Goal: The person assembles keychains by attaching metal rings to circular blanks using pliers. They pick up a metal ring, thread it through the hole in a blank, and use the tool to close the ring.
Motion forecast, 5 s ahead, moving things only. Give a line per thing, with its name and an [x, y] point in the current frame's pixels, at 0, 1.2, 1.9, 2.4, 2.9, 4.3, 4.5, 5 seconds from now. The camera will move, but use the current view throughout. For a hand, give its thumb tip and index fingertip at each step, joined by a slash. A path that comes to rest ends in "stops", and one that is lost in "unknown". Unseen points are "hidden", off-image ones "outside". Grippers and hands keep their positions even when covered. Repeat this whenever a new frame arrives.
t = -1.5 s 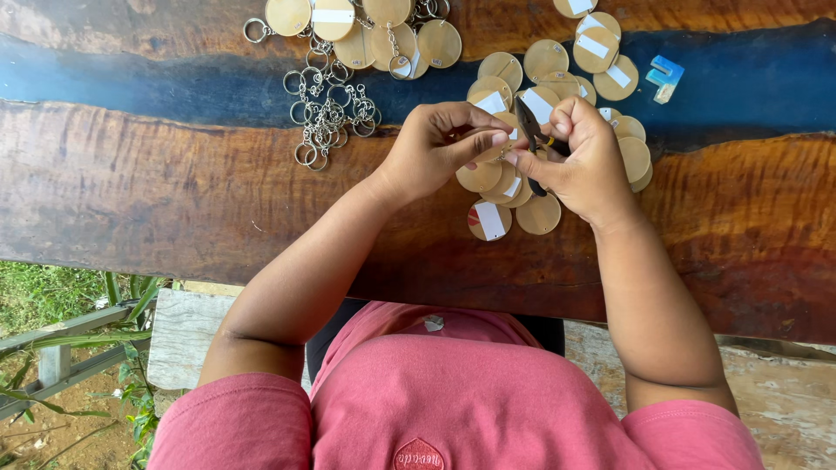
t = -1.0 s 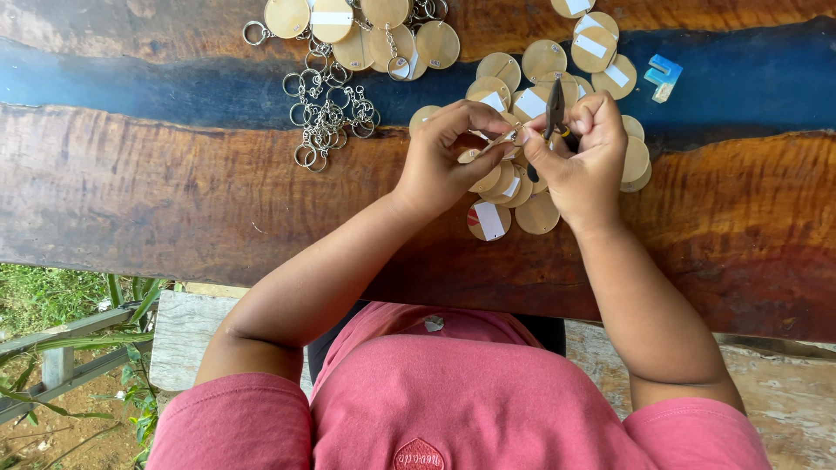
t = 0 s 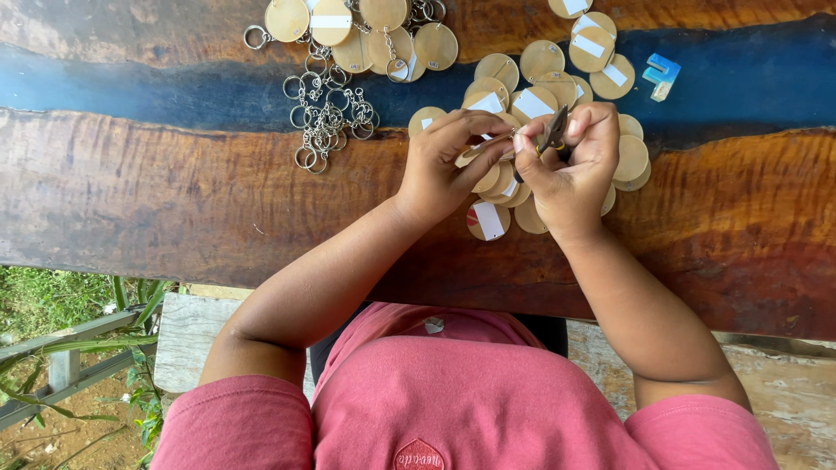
black and yellow pliers: [554, 137] [504, 146] [516, 151] [508, 155] [508, 155] [579, 101] [610, 85] [628, 83]
round tan blank: [489, 142] [469, 119] [461, 120] [465, 121] [469, 124] [367, 48] [306, 23] [280, 70]
metal key ring with chain: [517, 138] [491, 136] [486, 131] [490, 142] [492, 145] [390, 58] hidden hidden
left hand: [510, 145]/[506, 128] [490, 121]/[489, 115] [484, 114]/[485, 103] [491, 128]/[494, 126] [492, 132]/[493, 125] [363, 29]/[359, 66] [319, 24]/outside [375, 121]/[367, 109]
right hand: [521, 133]/[575, 132] [492, 178]/[512, 155] [520, 184]/[505, 145] [506, 189]/[520, 156] [495, 185]/[520, 159] [589, 93]/[583, 112] [622, 79]/[616, 102] [638, 77]/[634, 104]

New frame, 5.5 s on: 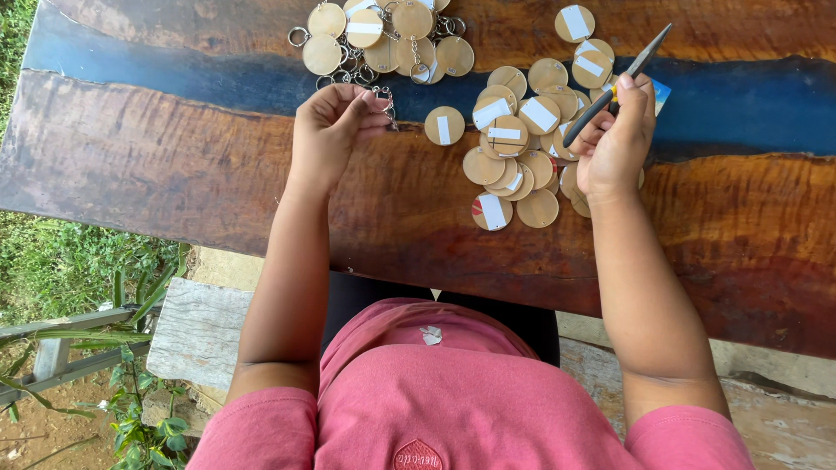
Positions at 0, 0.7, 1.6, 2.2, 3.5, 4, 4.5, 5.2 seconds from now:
black and yellow pliers: [617, 87] [559, 119] [530, 147] [513, 155] [429, 194] [522, 131] [537, 117] [536, 125]
metal key ring with chain: [379, 104] [414, 130] [472, 147] [472, 166] hidden [490, 144] [511, 128] [512, 139]
small metal jump ring: hidden [435, 203] [435, 203] [435, 203] [395, 183] [481, 131] [508, 124] hidden
left hand: [367, 94]/[372, 100] [402, 121]/[408, 126] [454, 138]/[461, 144] [454, 173]/[454, 155] [390, 158]/[393, 158] [479, 125]/[480, 121] [506, 124]/[507, 122] [509, 131]/[509, 127]
right hand: [624, 81]/[625, 109] [524, 123]/[535, 121] [498, 155]/[500, 146] [484, 170]/[488, 160] [439, 209]/[439, 199] [489, 142]/[494, 129] [516, 126]/[539, 108] [517, 138]/[543, 117]

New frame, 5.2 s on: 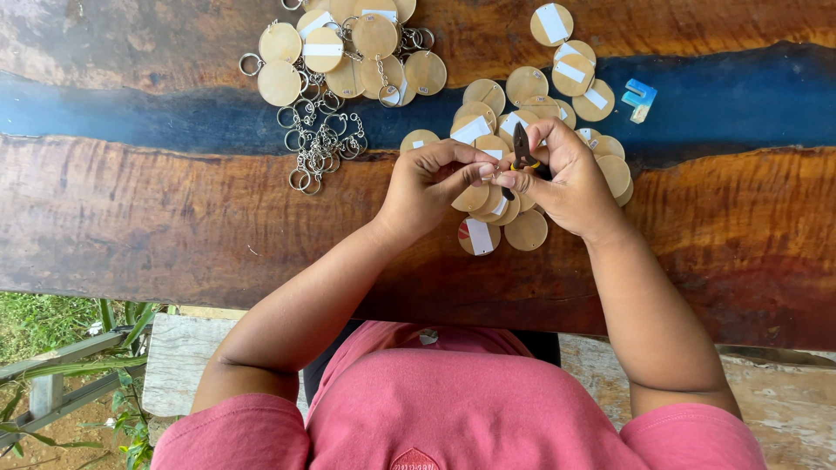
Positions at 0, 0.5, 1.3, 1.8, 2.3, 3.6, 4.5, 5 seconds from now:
black and yellow pliers: [521, 157] [528, 150] [574, 142] [539, 149] [528, 150] [508, 172] [521, 162] [503, 182]
metal key ring with chain: [496, 174] [499, 164] [522, 143] [500, 167] [491, 175] hidden [494, 162] [472, 145]
round tan blank with white label: hidden hidden hidden [473, 163] [468, 165] [462, 176] [470, 165] [451, 142]
plain round tan blank: [469, 195] [469, 195] [481, 203] [473, 213] stops
left hand: [493, 167]/[492, 161] [492, 166]/[493, 157] [469, 180]/[478, 173] [474, 150]/[478, 142] [486, 168]/[489, 155] [479, 176]/[480, 167] [492, 168]/[488, 157] [467, 140]/[470, 133]
right hand: [501, 172]/[528, 148] [499, 160]/[532, 140] [538, 138]/[584, 127] [508, 156]/[550, 140] [501, 157]/[540, 143] [501, 165]/[504, 164] [497, 163]/[500, 164] [490, 204]/[491, 165]

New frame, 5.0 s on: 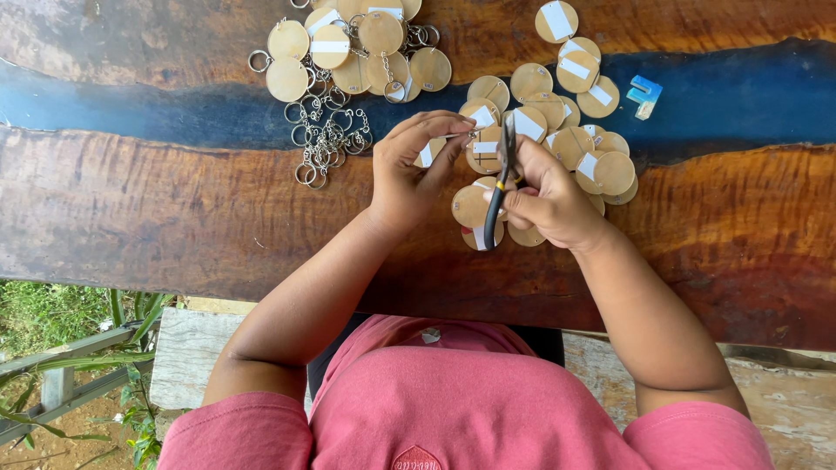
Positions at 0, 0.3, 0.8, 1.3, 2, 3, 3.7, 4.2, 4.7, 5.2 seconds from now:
black and yellow pliers: [503, 176] [489, 187] [490, 188] [493, 188] [514, 163] [528, 157] [503, 193] [502, 196] [513, 182] [518, 153]
metal key ring with chain: [472, 138] [475, 152] [477, 154] [478, 161] [481, 160] [502, 160] [481, 170] [481, 169] [485, 159] [444, 128]
round tan blank with white label: [451, 136] [456, 141] [458, 144] [459, 146] [465, 146] [473, 160] [462, 156] [462, 157] [457, 153] [422, 123]
left hand: [467, 134]/[469, 126] [475, 140]/[477, 135] [481, 143]/[479, 139] [485, 148]/[478, 134] [480, 146]/[485, 139] [494, 166]/[494, 153] [487, 161]/[489, 153] [485, 165]/[487, 159] [485, 156]/[487, 147] [443, 110]/[444, 104]
right hand: [489, 197]/[490, 160] [488, 201]/[477, 163] [466, 213]/[475, 180] [478, 208]/[484, 193] [499, 185]/[493, 156] [504, 152]/[505, 152] [485, 224]/[490, 200] [481, 223]/[487, 201] [521, 200]/[499, 170] [516, 164]/[521, 152]

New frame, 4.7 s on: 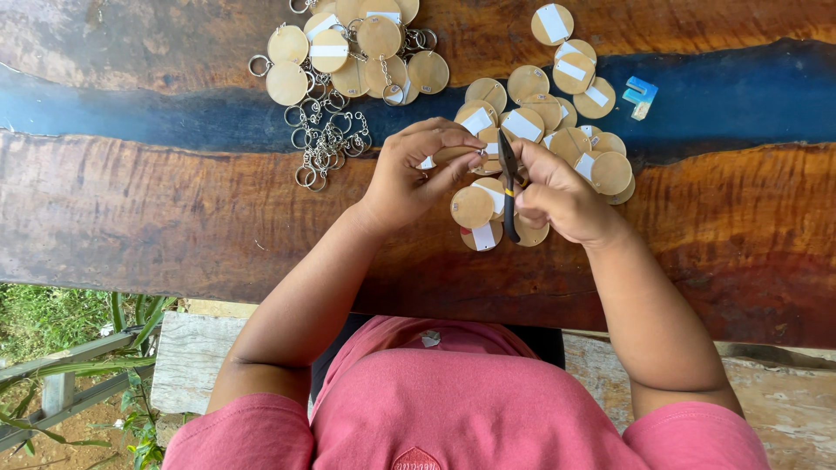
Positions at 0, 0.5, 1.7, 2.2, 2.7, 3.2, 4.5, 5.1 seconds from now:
black and yellow pliers: [509, 183] [514, 154] [587, 94] [588, 92] [581, 95] [497, 181] [514, 161] [525, 148]
metal key ring with chain: [481, 159] [441, 129] [400, 94] hidden hidden hidden hidden hidden
round tan blank with white label: [453, 154] [418, 124] [372, 71] [420, 50] stops
metal key ring with chain: hidden hidden hidden hidden hidden hidden [308, 155] [324, 146]
small metal jump ring: hidden [423, 177] [423, 177] [423, 177] [426, 177] [473, 180] hidden hidden
left hand: [481, 157]/[483, 147] [439, 111]/[441, 106] [363, 73]/[360, 44] [390, 95]/[388, 69] [417, 181]/[420, 172] [470, 179]/[477, 173] [334, 164]/[318, 147] [323, 140]/[322, 129]
right hand: [517, 200]/[495, 171] [513, 164]/[517, 153] [574, 114]/[594, 108] [575, 110]/[595, 106] [562, 115]/[576, 99] [473, 178]/[470, 173] [499, 152]/[503, 153] [511, 139]/[515, 141]

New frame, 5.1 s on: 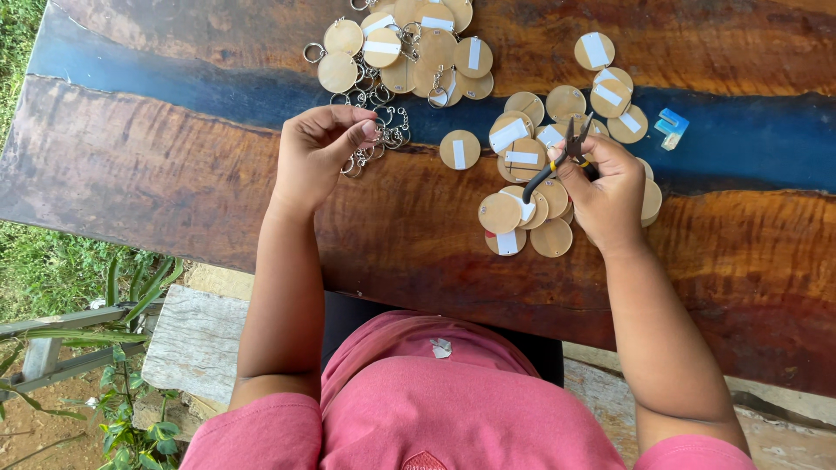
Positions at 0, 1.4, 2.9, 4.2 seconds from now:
black and yellow pliers: [564, 157] [540, 179] [599, 165] [543, 175]
round tan blank with white label: [458, 149] hidden [460, 149] [500, 167]
metal key ring with chain: [371, 132] [503, 154] [585, 153] [540, 179]
left hand: [372, 126]/[372, 116] [518, 172]/[514, 144] [477, 149]/[470, 133] [500, 162]/[507, 145]
right hand: [552, 147]/[555, 149] [529, 173]/[521, 175] [590, 147]/[590, 150] [539, 162]/[537, 162]

